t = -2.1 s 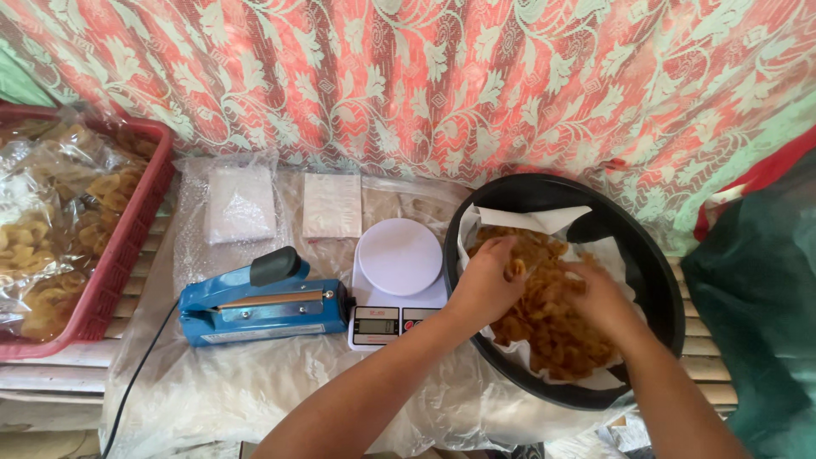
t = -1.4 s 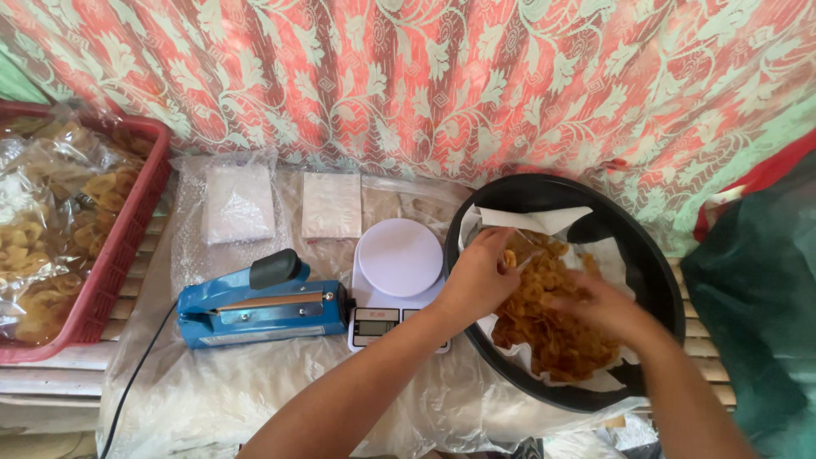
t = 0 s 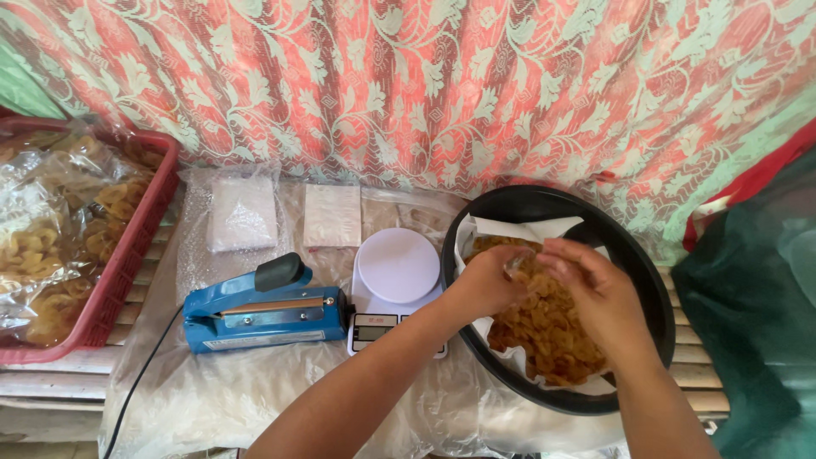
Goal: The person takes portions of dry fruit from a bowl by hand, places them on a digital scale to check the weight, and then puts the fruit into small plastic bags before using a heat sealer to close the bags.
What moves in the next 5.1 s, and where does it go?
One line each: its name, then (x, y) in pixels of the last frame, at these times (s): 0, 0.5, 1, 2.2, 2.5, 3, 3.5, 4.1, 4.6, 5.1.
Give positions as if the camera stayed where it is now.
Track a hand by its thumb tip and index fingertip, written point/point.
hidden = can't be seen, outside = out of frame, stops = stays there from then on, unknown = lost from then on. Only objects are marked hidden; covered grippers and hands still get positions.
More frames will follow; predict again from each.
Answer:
small clear plastic bag of dried fruit: (525, 272) (542, 275) (452, 248) (392, 257) (392, 257) (396, 256) (405, 284) (394, 302) (409, 327) (404, 355)
left hand: (526, 294)/(526, 257) (531, 279)/(542, 262) (438, 222)/(442, 221) (366, 315)/(389, 294) (362, 323)/(380, 306) (383, 313)/(397, 277) (369, 301)/(375, 281) (353, 327)/(358, 320) (368, 352)/(383, 336) (388, 377)/(379, 364)
right hand: (556, 265)/(548, 245) (548, 272)/(555, 244) (494, 225)/(492, 218) (568, 300)/(561, 277) (526, 312)/(520, 296) (445, 314)/(413, 300) (441, 269)/(439, 268) (435, 303)/(429, 294) (439, 319)/(439, 307) (441, 378)/(426, 354)

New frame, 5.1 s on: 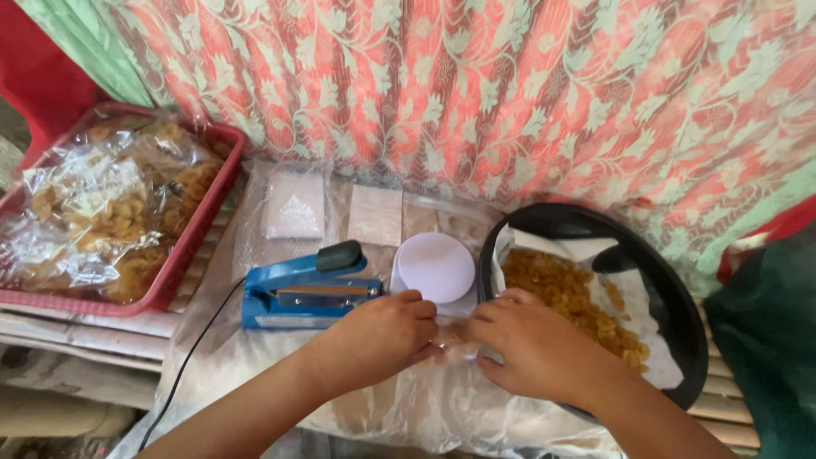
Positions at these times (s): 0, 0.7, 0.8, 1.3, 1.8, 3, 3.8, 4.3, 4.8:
small clear plastic bag of dried fruit: (453, 339) (462, 355) (476, 349) (482, 362) (446, 346) (392, 347) (414, 293) (303, 300) (297, 267)
left hand: (434, 360)/(425, 348) (434, 346)/(414, 334) (442, 357)/(442, 316) (466, 350)/(485, 349) (430, 323)/(447, 324) (367, 321)/(380, 317) (291, 322)/(312, 316) (268, 322)/(292, 314) (311, 302)/(319, 322)
right hand: (482, 366)/(469, 343) (482, 352)/(483, 338) (481, 345)/(486, 328) (506, 347)/(504, 342) (468, 322)/(458, 316) (425, 319)/(413, 316) (425, 270)/(416, 269) (323, 292)/(319, 282) (332, 314)/(313, 307)

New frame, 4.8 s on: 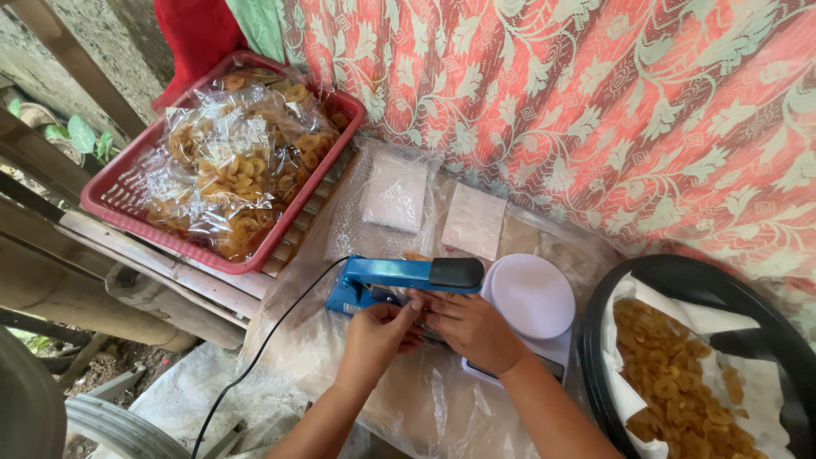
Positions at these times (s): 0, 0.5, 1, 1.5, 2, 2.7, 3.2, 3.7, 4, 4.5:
left hand: (413, 302)/(415, 323) (412, 297)/(408, 319) (395, 302)/(408, 310) (398, 310)/(410, 314) (403, 306)/(412, 314) (397, 305)/(408, 314) (397, 305)/(408, 312) (404, 310)/(414, 321) (410, 314)/(419, 318) (414, 315)/(421, 324)
right hand: (435, 324)/(418, 310) (445, 326)/(424, 312) (448, 324)/(430, 308) (449, 324)/(430, 310) (451, 327)/(442, 308) (454, 298)/(445, 273) (457, 307)/(452, 281) stops

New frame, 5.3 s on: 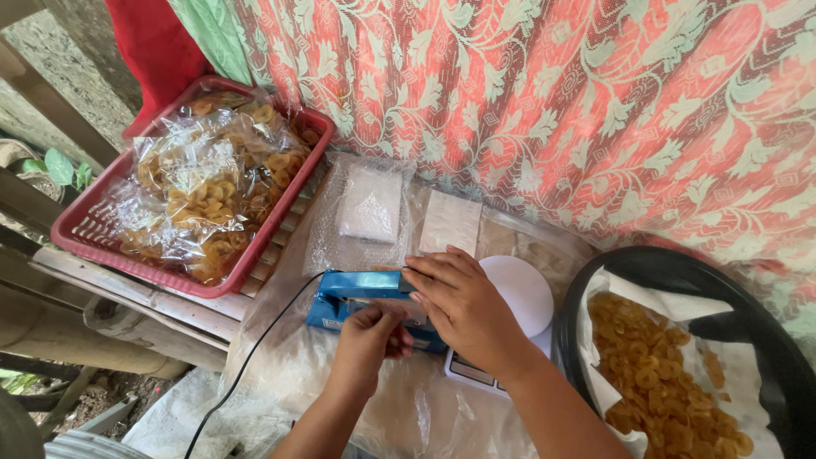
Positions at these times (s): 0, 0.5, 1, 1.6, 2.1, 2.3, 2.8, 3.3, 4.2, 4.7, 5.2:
small clear plastic bag of dried fruit: (389, 303) (396, 272) (398, 271) (395, 273) (399, 274) (398, 275) (399, 276) (400, 309) (426, 413) (100, 192) (138, 190)
left hand: (396, 308)/(404, 320) (397, 314)/(406, 326) (396, 313)/(406, 322) (393, 313)/(404, 323) (398, 315)/(407, 325) (397, 316)/(406, 326) (399, 316)/(409, 327) (416, 311)/(427, 323) (415, 394)/(426, 379) (27, 168)/(56, 178) (109, 187)/(94, 167)
right hand: (416, 300)/(406, 275) (428, 311)/(419, 287) (427, 311)/(420, 291) (428, 309)/(423, 292) (430, 311)/(425, 294) (430, 310)/(425, 293) (433, 310)/(426, 291) (462, 341)/(474, 273) (442, 398)/(426, 382) (425, 429)/(420, 389) (495, 357)/(488, 341)

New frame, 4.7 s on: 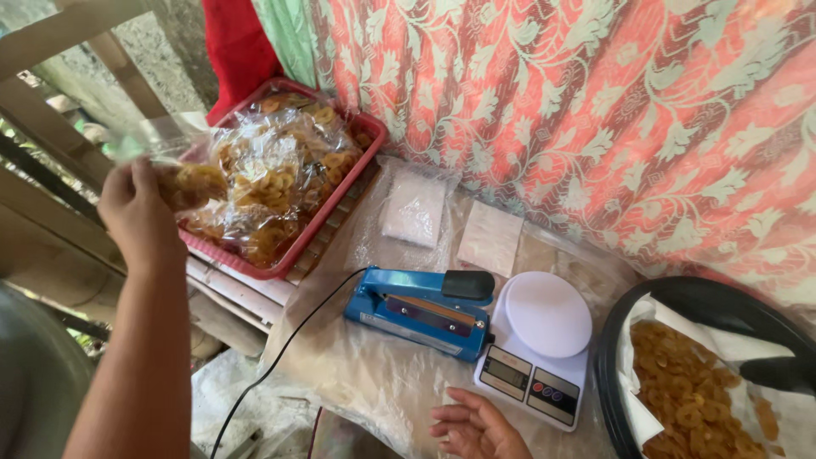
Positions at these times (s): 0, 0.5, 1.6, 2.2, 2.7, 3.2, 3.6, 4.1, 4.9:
small clear plastic bag of dried fruit: (185, 179) (212, 180) (212, 180) (212, 180) (212, 180) (212, 180) (212, 180) (212, 180) hidden
small clear plastic bag of dried fruit: hidden hidden (509, 299) (579, 327) (593, 349) (646, 346) (672, 334) (689, 345) (742, 380)
left hand: (137, 153)/(157, 163) (197, 173)/(186, 155) (497, 332)/(501, 318) (555, 332)/(554, 338) (586, 329)/(583, 332) (627, 327)/(637, 324) (646, 329)/(674, 323) (656, 338)/(688, 324) (734, 403)/(745, 368)
right hand: (456, 429)/(453, 390) (533, 364)/(526, 349) (505, 270)/(503, 266) (626, 344)/(648, 322) (620, 351)/(634, 339) (681, 378)/(708, 364) (694, 413)/(695, 384) (713, 415)/(707, 394) (801, 393)/(767, 367)

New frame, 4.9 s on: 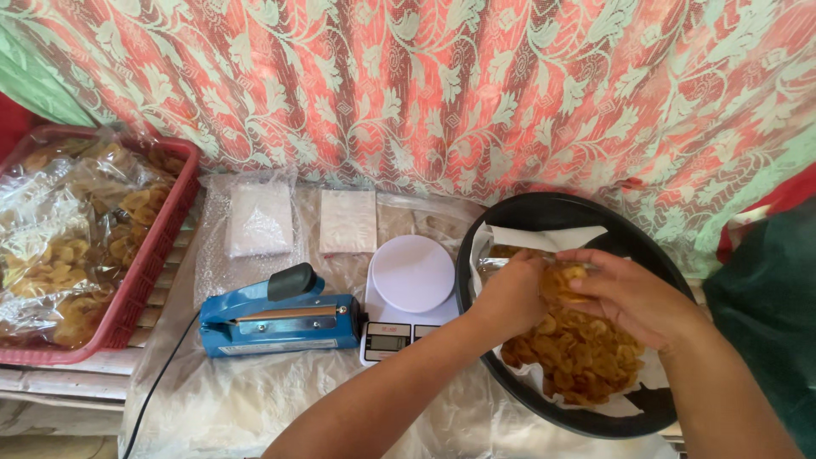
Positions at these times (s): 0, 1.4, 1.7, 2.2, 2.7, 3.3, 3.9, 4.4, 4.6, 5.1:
small clear plastic bag of dried fruit: (546, 280) (536, 246) (534, 263) (531, 270) (537, 280) (543, 268) (511, 263) (436, 253) (417, 245) (421, 256)
left hand: (544, 301)/(546, 270) (537, 251)/(534, 216) (531, 270)/(527, 234) (530, 287)/(526, 250) (539, 295)/(542, 262) (533, 281)/(535, 248) (500, 237)/(511, 232) (428, 220)/(451, 222) (411, 221)/(421, 224) (409, 251)/(417, 248)
right hand: (579, 275)/(560, 262) (540, 306)/(561, 292) (544, 333)/(541, 306) (570, 329)/(563, 307) (560, 295)/(556, 271) (578, 258)/(577, 245) (532, 254)/(540, 258) (479, 223)/(473, 218) (456, 224)/(452, 218) (433, 255)/(438, 251)

